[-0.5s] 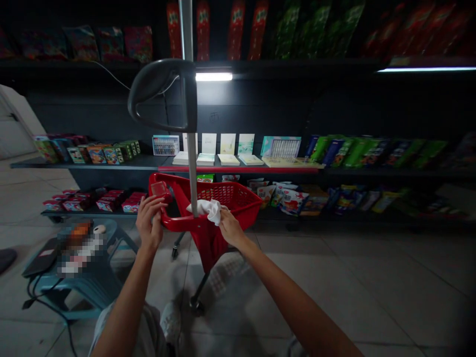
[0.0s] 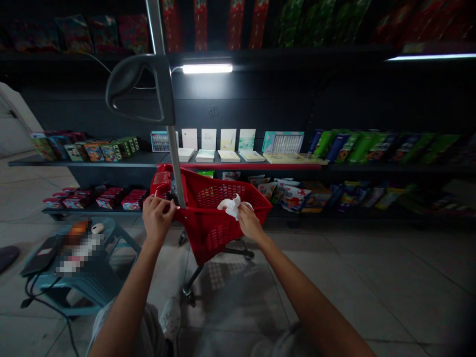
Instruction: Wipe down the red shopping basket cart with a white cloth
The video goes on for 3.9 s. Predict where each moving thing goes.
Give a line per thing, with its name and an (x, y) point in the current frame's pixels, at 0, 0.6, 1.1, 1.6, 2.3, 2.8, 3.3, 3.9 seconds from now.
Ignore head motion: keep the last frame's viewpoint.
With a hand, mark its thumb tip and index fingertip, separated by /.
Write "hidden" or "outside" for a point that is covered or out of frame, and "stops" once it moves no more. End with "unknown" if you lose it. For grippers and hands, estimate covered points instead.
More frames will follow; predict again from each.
red shopping cart: (216, 214) (220, 209) (225, 207) (224, 203) (225, 202) stops
white cloth: (232, 206) (269, 205) (222, 202) (193, 225) (237, 210) hidden hidden (202, 237)
left hand: (172, 202)/(172, 207) (179, 196)/(175, 197) (188, 198)/(184, 196) (185, 196)/(186, 194) (186, 194)/(185, 192) stops
right hand: (239, 215)/(233, 206) (271, 211)/(270, 201) (221, 217)/(220, 204) (202, 236)/(192, 225) (246, 216)/(244, 202) unknown

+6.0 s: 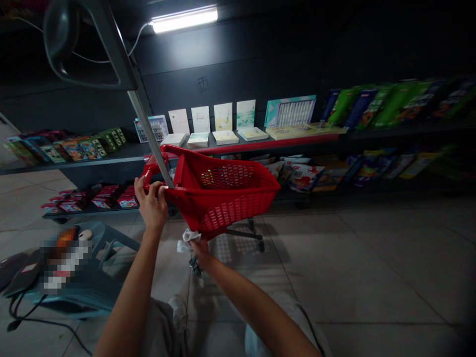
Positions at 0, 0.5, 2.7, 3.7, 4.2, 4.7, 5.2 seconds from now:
red shopping cart: (220, 191) (217, 193) (204, 204) (191, 199) (197, 196) (193, 200) (192, 207)
white cloth: hidden (233, 214) (261, 210) (255, 191) (258, 198) (251, 210) (242, 227)
left hand: (163, 189)/(164, 186) (160, 189)/(159, 186) (219, 198)/(205, 206) (213, 201)/(201, 203) (213, 197)/(202, 198) (202, 203)/(192, 204) (188, 209)/(180, 212)

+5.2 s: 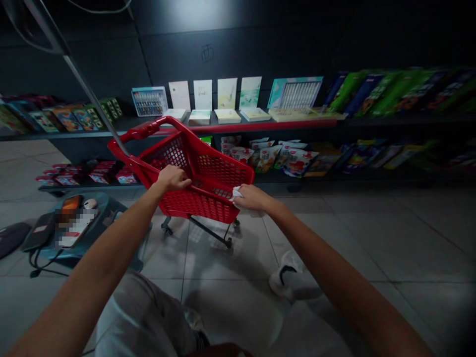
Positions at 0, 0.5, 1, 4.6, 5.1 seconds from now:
red shopping cart: (193, 178) (197, 179) (200, 180) (205, 179) (203, 178)
white cloth: (239, 196) (242, 196) (236, 207) (249, 218) (245, 188)
left hand: (190, 179)/(182, 183) (185, 180)/(181, 183) (177, 176)/(176, 179) (181, 176)/(172, 169) (180, 179)/(172, 171)
right hand: (234, 198)/(238, 200) (241, 195)/(238, 197) (232, 211)/(233, 211) (248, 212)/(251, 210) (245, 212)/(238, 193)

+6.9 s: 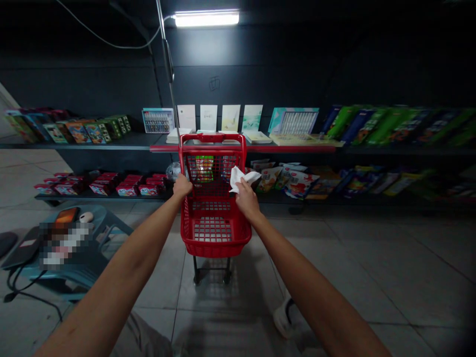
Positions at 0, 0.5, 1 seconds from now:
white cloth: (242, 179) (239, 166) (232, 148)
right hand: (240, 193)/(234, 184) (241, 178)/(232, 166) (225, 158)/(223, 149)

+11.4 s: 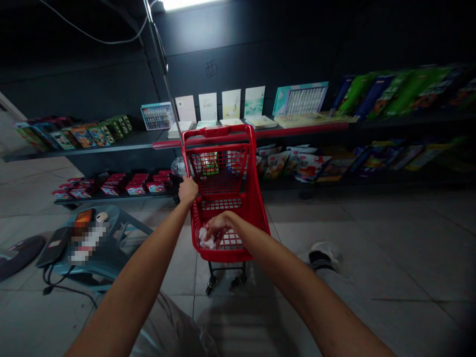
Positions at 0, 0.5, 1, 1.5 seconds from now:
white cloth: (207, 239) (234, 241) (209, 235) (242, 235)
right hand: (202, 243)/(205, 241) (239, 249)/(244, 247) (212, 243)/(215, 242) (246, 230)/(251, 231)

